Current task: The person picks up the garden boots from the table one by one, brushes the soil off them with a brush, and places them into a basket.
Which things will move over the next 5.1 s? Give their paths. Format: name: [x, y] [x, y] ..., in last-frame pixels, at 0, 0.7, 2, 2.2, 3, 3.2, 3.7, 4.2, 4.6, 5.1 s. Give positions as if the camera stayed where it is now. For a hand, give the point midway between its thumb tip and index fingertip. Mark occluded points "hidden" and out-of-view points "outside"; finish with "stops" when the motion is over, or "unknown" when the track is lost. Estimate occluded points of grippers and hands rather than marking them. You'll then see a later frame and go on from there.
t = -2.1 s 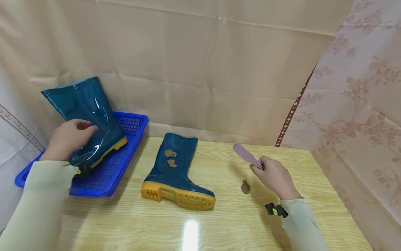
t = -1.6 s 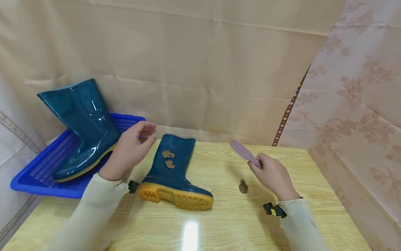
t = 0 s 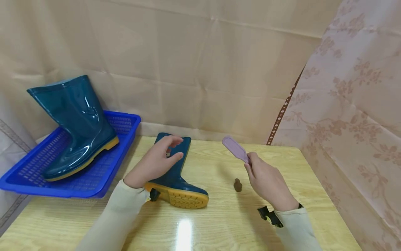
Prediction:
teal rubber boot with yellow sole: [173, 174] [169, 172] [168, 169] [170, 172] [178, 166] [185, 155] [194, 157] [194, 153] stops
mauve plastic brush: [237, 151] [233, 154] [234, 156] [234, 157] [234, 157] [237, 155] [241, 149] [235, 145] [222, 146] [218, 145]
left hand: [184, 148] [161, 154] [157, 153] [163, 149] [171, 136] [169, 133] [183, 144] [184, 139] stops
right hand: [246, 163] [242, 166] [242, 167] [242, 167] [242, 167] [244, 163] [247, 159] [242, 154] [230, 156] [227, 155]

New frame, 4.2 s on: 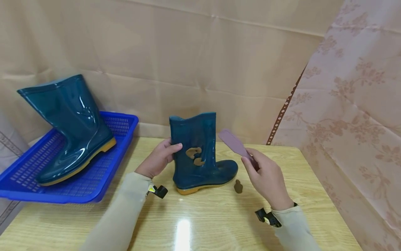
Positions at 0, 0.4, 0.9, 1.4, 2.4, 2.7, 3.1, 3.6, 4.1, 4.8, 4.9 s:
mauve plastic brush: [237, 146] [223, 148] [219, 147] [217, 151] [210, 155] [205, 159] [210, 160] [208, 160] [211, 157] stops
left hand: [184, 140] [187, 141] [187, 138] [187, 151] [180, 131] [184, 132] [183, 131] [186, 133] [185, 133] [177, 130] [173, 129]
right hand: [243, 156] [231, 158] [228, 157] [227, 159] [221, 163] [219, 164] [222, 165] stops

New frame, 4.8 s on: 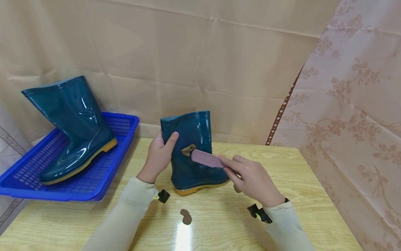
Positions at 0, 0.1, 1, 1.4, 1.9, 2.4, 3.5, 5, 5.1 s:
mauve plastic brush: [210, 160] [210, 158] [206, 156] [207, 156] [211, 150] [210, 155] [211, 155] [221, 163] [222, 164]
left hand: [176, 129] [172, 128] [185, 133] [179, 131] [186, 135] [188, 136] stops
right hand: [222, 164] [222, 163] [219, 162] [221, 161] [222, 157] [222, 161] [223, 161] [229, 166] [231, 166]

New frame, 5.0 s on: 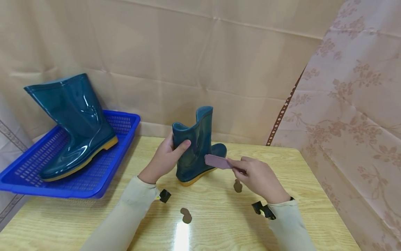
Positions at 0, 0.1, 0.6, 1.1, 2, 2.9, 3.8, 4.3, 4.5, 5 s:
teal rubber boot with yellow sole: [195, 149] [195, 149] [196, 150] [196, 150] [190, 144] [190, 145] [196, 145] [196, 145] [194, 145] [188, 144]
mauve plastic brush: [221, 163] [223, 163] [221, 160] [226, 163] [224, 155] [213, 165] [211, 158] stops
left hand: [189, 138] [189, 138] [191, 140] [187, 144] [175, 137] [180, 138] [183, 139] [182, 139] [181, 139] [171, 133]
right hand: [230, 166] [231, 166] [231, 163] [235, 166] [233, 162] [223, 169] [223, 166] [222, 168] [225, 171] [226, 170]

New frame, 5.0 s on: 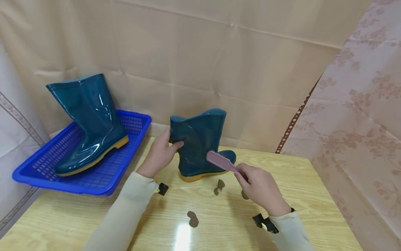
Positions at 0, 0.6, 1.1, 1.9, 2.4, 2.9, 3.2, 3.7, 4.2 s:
teal rubber boot with yellow sole: [198, 147] [176, 138] [208, 150] [206, 152] [195, 148] [201, 145] [205, 150] stops
mauve plastic brush: [224, 162] [234, 155] [231, 157] [233, 157] [249, 143] [247, 141] [239, 144] [235, 146] [223, 149]
left hand: [182, 135] [161, 134] [209, 152] [204, 134] [185, 133] [190, 137] [192, 139] stops
right hand: [236, 175] [244, 169] [242, 169] [242, 170] [254, 158] [254, 156] [247, 157] [243, 156] [233, 158]

